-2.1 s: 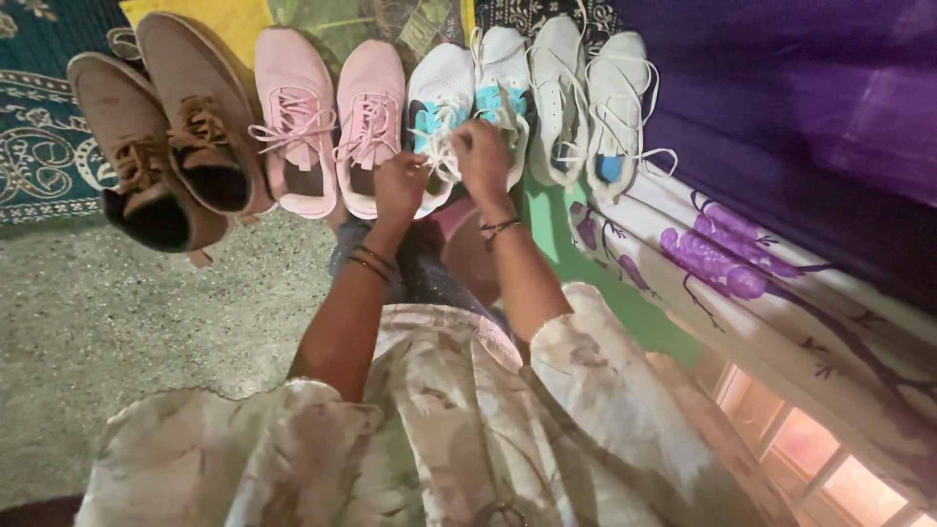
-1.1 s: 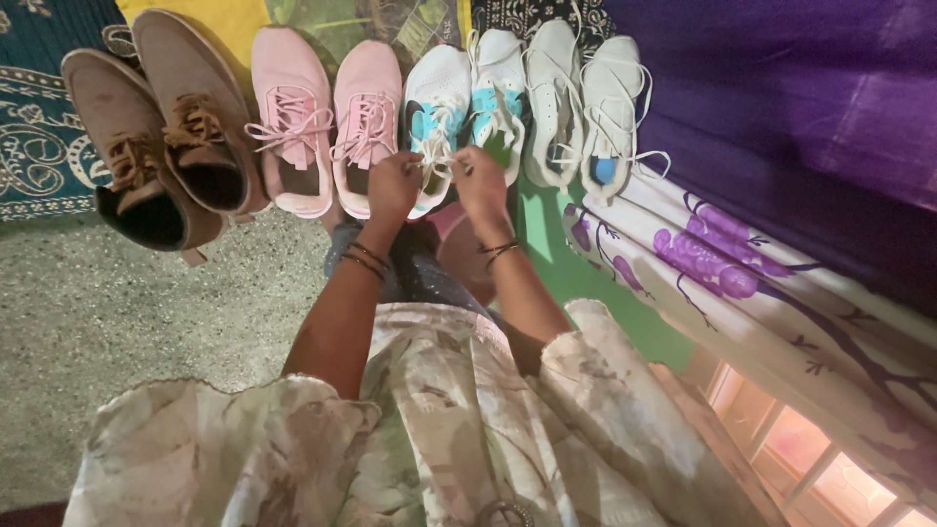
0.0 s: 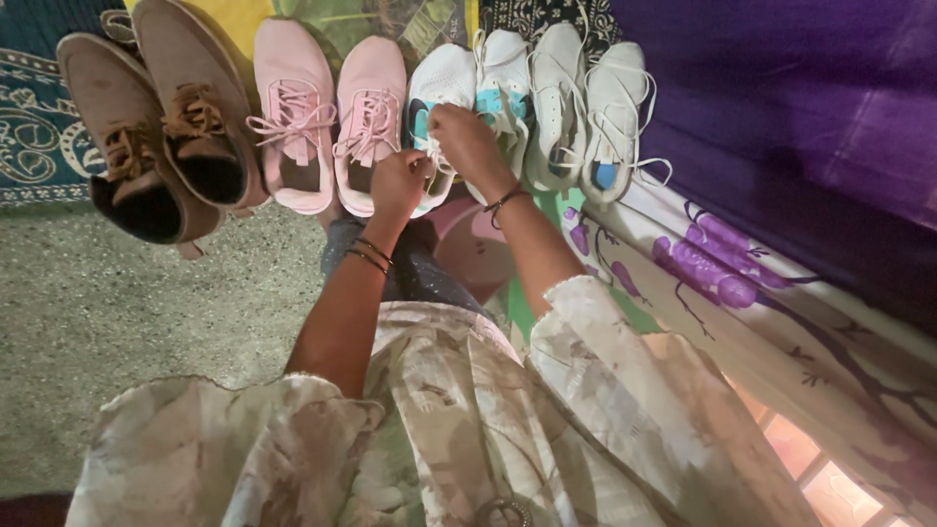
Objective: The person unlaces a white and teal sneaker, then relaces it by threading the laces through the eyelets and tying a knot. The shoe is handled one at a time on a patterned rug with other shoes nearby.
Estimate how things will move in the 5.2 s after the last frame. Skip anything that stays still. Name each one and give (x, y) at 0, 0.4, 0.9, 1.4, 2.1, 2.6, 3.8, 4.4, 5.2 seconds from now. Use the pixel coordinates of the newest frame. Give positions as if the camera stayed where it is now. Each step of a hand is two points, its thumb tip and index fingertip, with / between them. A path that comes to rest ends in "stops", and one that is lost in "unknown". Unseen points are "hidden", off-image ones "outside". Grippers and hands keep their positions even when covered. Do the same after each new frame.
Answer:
white shoelace: (435, 152) (437, 152) (432, 147) (430, 148) (450, 138) (452, 134) (453, 133) (447, 136) (449, 140)
left hand: (427, 160)/(424, 155) (428, 162)/(424, 156) (427, 161)/(423, 154) (428, 160)/(422, 154) (431, 140)/(424, 142) (439, 140)/(427, 142) (442, 142)/(431, 144) (433, 134)/(423, 139) (425, 140)/(424, 138)
right hand: (432, 133)/(435, 129) (434, 134)/(436, 121) (429, 127)/(428, 113) (427, 133)/(435, 134) (432, 169)/(447, 165) (445, 161)/(449, 164) (442, 159)/(446, 158) (443, 163)/(449, 165) (469, 160)/(468, 151)

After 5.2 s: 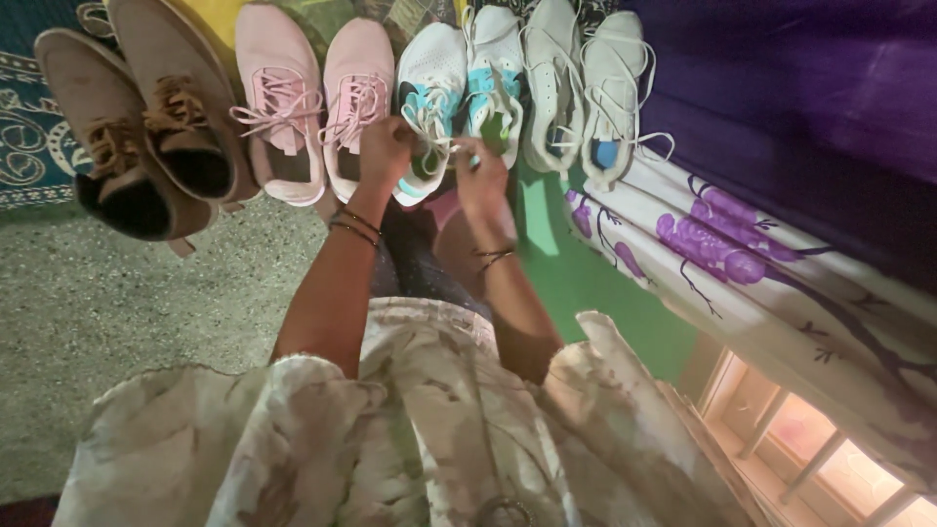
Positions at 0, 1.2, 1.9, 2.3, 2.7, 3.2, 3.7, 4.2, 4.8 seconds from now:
white and teal sneaker: (493, 88) (493, 88) (493, 88) (493, 88) (503, 92) (495, 95) (491, 90) (494, 91) (465, 132)
left hand: (412, 131)/(411, 129) (420, 143)/(411, 127) (416, 144)/(409, 142) (399, 174)/(389, 159) (405, 216)/(399, 204) (480, 204)/(482, 198) (453, 225)/(453, 215) (443, 225)/(442, 217) (474, 240)/(479, 209)
right hand: (457, 148)/(455, 139) (431, 131)/(434, 128) (473, 158)/(486, 139) (496, 133)/(509, 109) (507, 98)/(494, 75) (504, 116)/(510, 93) (500, 101)/(497, 69) (505, 99)/(496, 74) (496, 166)/(487, 134)

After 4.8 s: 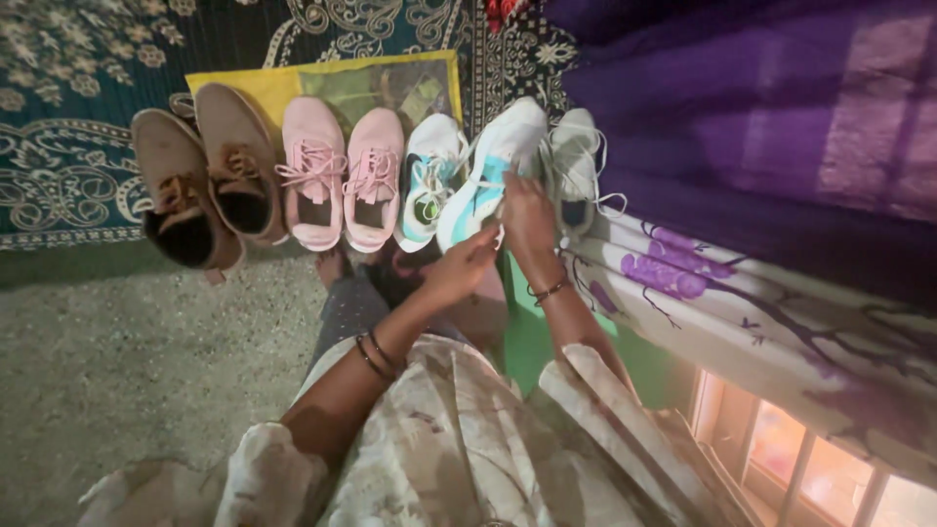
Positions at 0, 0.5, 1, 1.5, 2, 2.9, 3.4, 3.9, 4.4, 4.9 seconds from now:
white and teal sneaker: (490, 173) (465, 193) (448, 185) (378, 181) (324, 186) (247, 200) (247, 175) (253, 187) (295, 217) (305, 180)
white shoelace: (490, 184) (470, 208) (486, 241) (438, 204) (430, 203) (498, 120) (568, 293) (163, 242) (334, 208) (523, 237)
left hand: (493, 248)/(498, 229) (474, 234)/(493, 218) (405, 204)/(429, 192) (358, 213)/(386, 205) (295, 223)/(317, 206) (251, 252)/(268, 224) (234, 217)/(243, 206) (272, 256)/(276, 228) (251, 255)/(292, 244) (159, 216)/(261, 176)
right hand: (512, 196)/(507, 174) (487, 263)/(498, 215) (534, 238)/(503, 227) (466, 201)/(466, 174) (517, 266)/(512, 268) (683, 111)/(655, 97) (910, 225)/(903, 200) (275, 267)/(207, 244) (349, 212)/(323, 208) (555, 269)/(555, 200)

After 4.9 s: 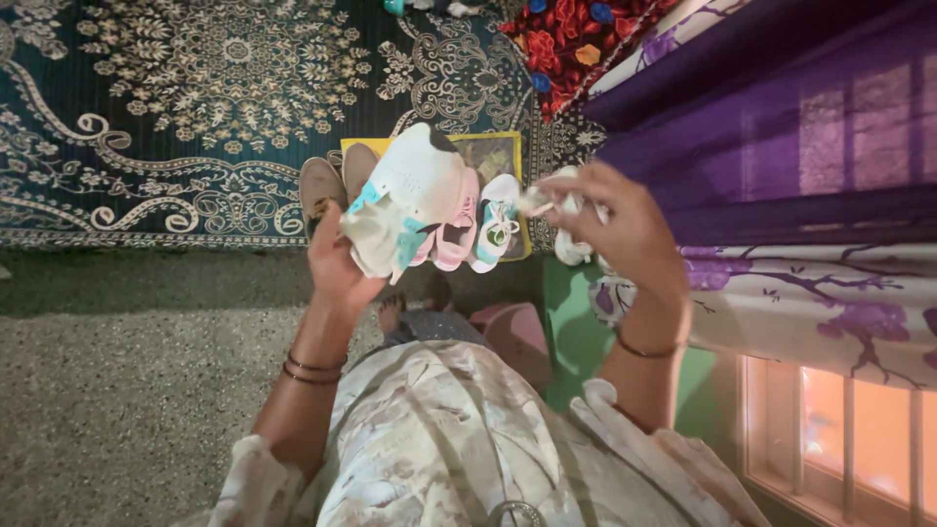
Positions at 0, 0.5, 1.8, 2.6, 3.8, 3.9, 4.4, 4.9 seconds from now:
white and teal sneaker: (398, 202) (440, 176) (425, 185) (393, 206) (408, 202) (403, 204) stops
white shoelace: (539, 202) hidden (458, 191) (450, 205) (441, 187) (440, 188) (446, 193) (433, 188)
left hand: (335, 204)/(387, 188) (423, 221)/(431, 196) (446, 217)/(453, 195) (429, 222)/(428, 195) (430, 193)/(424, 186) (430, 191)/(423, 184) (430, 194)/(424, 184) (420, 183)/(417, 190)
right hand: (557, 218)/(554, 182) (496, 156)/(506, 132) (471, 199)/(458, 179) (473, 201)/(468, 185) (468, 192)/(447, 177) (462, 193)/(448, 180) (449, 207)/(449, 179) (458, 214)/(438, 192)

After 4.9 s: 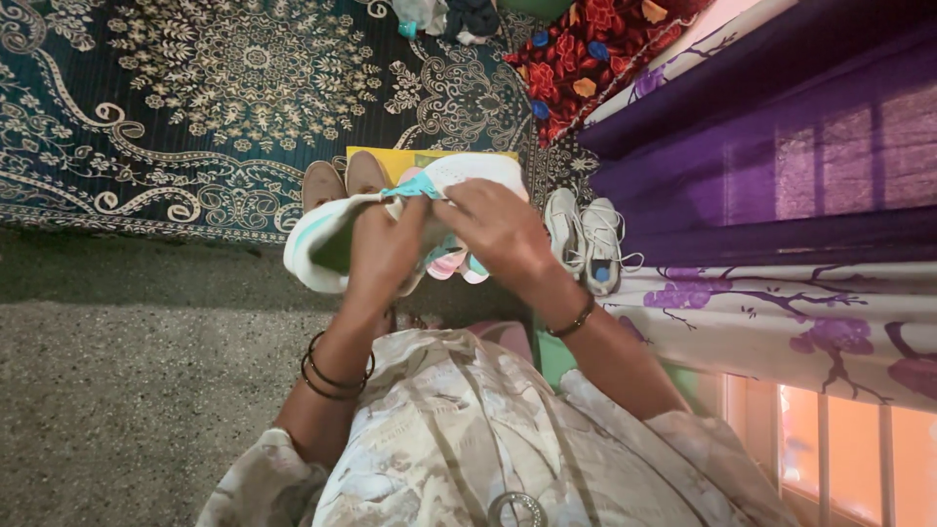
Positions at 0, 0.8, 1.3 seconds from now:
white and teal sneaker: (404, 209) (382, 166) (379, 147)
white shoelace: (436, 199) (490, 227) (507, 308)
left hand: (423, 195)/(420, 203) (369, 160)/(400, 183) (389, 159)/(385, 152)
right hand: (458, 225)/(441, 203) (602, 318)/(593, 311) (670, 336)/(665, 296)

